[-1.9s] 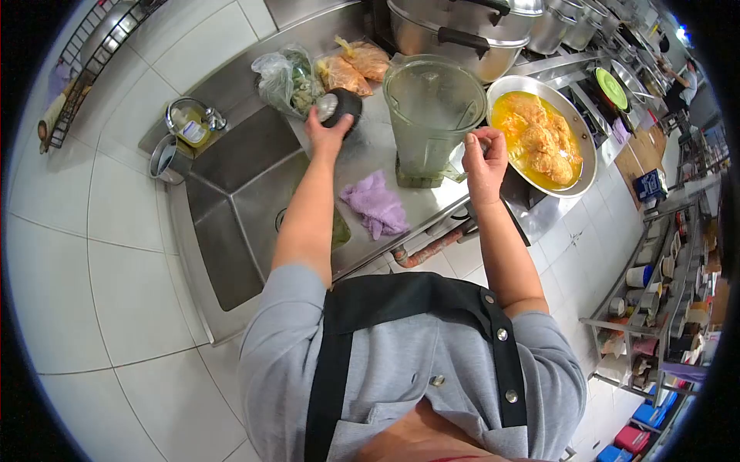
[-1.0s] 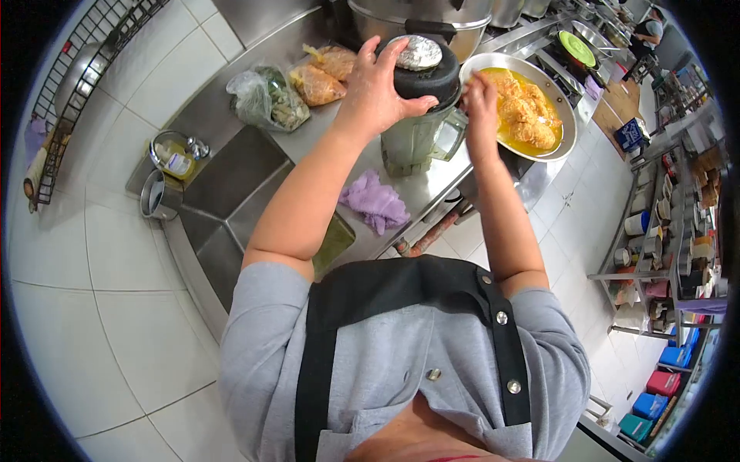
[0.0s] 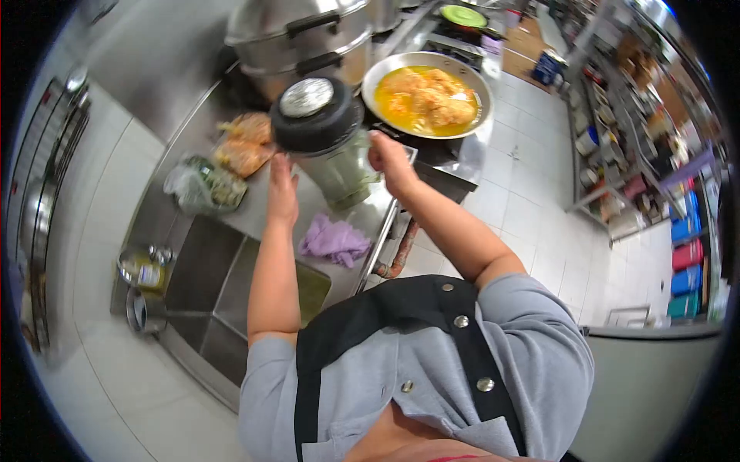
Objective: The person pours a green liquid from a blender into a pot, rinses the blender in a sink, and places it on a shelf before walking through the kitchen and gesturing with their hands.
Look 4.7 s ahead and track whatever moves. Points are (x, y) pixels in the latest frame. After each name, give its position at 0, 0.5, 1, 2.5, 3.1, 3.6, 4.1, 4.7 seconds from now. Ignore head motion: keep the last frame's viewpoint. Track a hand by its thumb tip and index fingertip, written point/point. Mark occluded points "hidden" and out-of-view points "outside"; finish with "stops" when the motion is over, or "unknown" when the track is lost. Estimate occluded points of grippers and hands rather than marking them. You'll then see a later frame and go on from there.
clear blender jar: (335, 164) (497, 163) (622, 196) (691, 246) (703, 252) (705, 230) (704, 198) (698, 166)
black blender lid with foil cap: (312, 113) (487, 83) (607, 163) (698, 240) (707, 242) (708, 223) (703, 186) (697, 157)
left hand: (279, 156)/(280, 145) (494, 174)/(436, 105) (540, 198)/(533, 191) (658, 221)/(657, 221) (692, 235)/(691, 237) (696, 214)/(695, 213) (690, 196)/(688, 195) (689, 158)/(687, 158)
right hand: (375, 132)/(375, 156) (545, 137)/(542, 161) (629, 192)/(627, 207) (698, 258)/(696, 262) (708, 259)/(706, 262) (711, 236)/(710, 239) (707, 198)/(707, 201) (701, 168)/(701, 171)

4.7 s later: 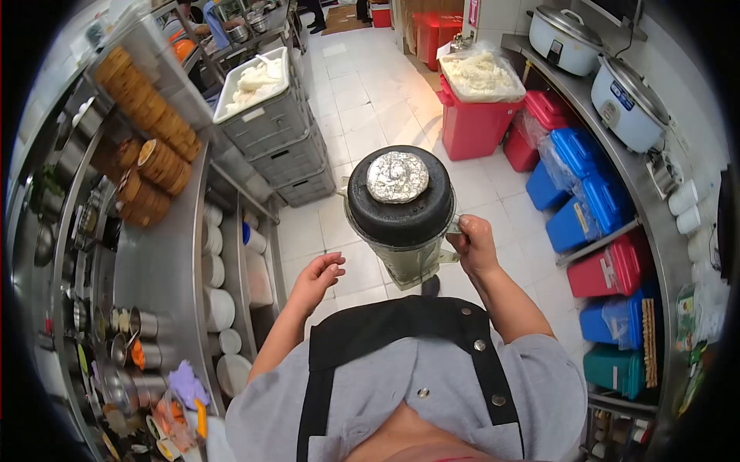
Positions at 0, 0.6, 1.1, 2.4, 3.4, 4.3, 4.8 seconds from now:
clear blender jar: (408, 256) (391, 77) (389, 27) outside outside (482, 7) (484, 11)
black blender lid with foil cap: (400, 193) (382, 50) (389, 10) outside outside outside (488, 2)
clear plastic strip curtain: (428, 29) (428, 29) (428, 29) (474, 9) (494, 37) hidden hidden
left hand: (334, 266)/(338, 256) (336, 110)/(338, 111) (359, 31)/(363, 30) outside outside outside outside
right hand: (462, 218)/(467, 237) (419, 56)/(424, 65) (412, 17)/(415, 23) outside outside (493, 6)/(491, 7) (496, 11)/(496, 13)

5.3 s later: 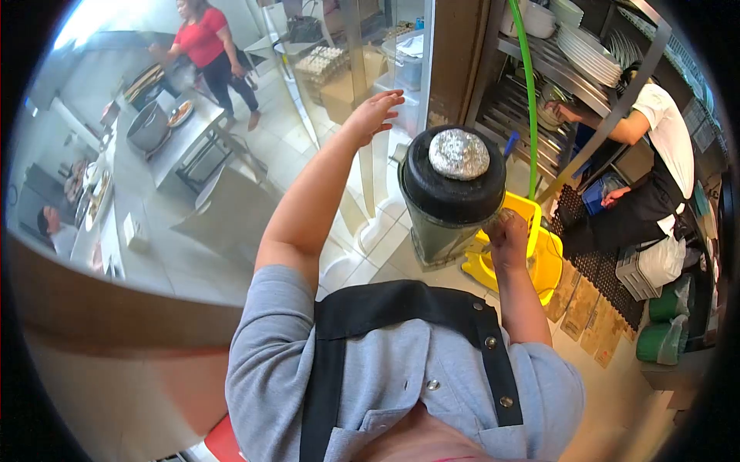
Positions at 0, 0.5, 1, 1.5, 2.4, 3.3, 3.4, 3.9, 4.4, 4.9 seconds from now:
clear blender jar: (442, 237) (408, 110) (357, 48) (346, 9) outside outside outside outside hidden hidden
black blender lid with foil cap: (454, 171) (408, 71) (357, 24) outside outside outside outside outside hidden hidden
clear plastic strip curtain: (335, 127) (316, 48) (255, 27) (261, 30) hidden hidden hidden hidden hidden (319, 1)
left hand: (397, 95)/(402, 92) (399, 13)/(392, 10) outside outside (292, 50)/(290, 51) (297, 44)/(290, 47) (294, 50)/(287, 54) (294, 54)/(288, 58) (303, 65)/(302, 67) (366, 32)/(372, 34)
right hand: (505, 214)/(507, 229) (451, 90)/(455, 99) (386, 35)/(387, 42) (355, 5)/(354, 10) outside outside outside outside (376, 53)/(378, 52) (374, 2)/(377, 4)

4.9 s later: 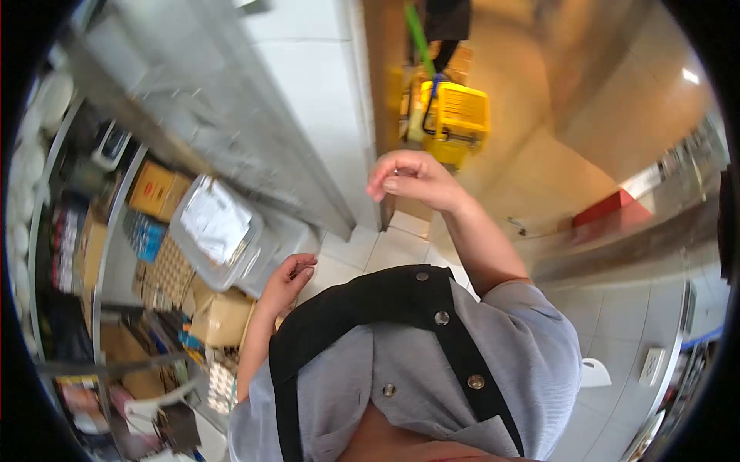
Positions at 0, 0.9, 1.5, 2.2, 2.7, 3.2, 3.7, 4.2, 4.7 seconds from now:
clear plastic strip curtain: hidden hidden hidden hidden hidden (677, 106) (677, 106) (697, 143) (699, 153)
clear plastic strip curtain: (567, 231) (605, 128) (626, 66) hidden hidden hidden hidden hidden hidden
left hand: (310, 271)/(313, 259) (571, 105)/(563, 87) (551, 17)/(554, 19) (613, 53)/(614, 53) (633, 87)/(633, 88) (651, 98)/(652, 99) (666, 124)/(668, 125) (683, 154)/(684, 158) (690, 162)/(691, 163)
right hand: (387, 184)/(378, 183) (670, 188)/(666, 167) (697, 192)/(696, 192) (658, 123)/(653, 112) (673, 129)/(671, 130) (678, 124)/(676, 123) (685, 138)/(684, 139) (693, 154)/(693, 156) (704, 178)/(704, 185)

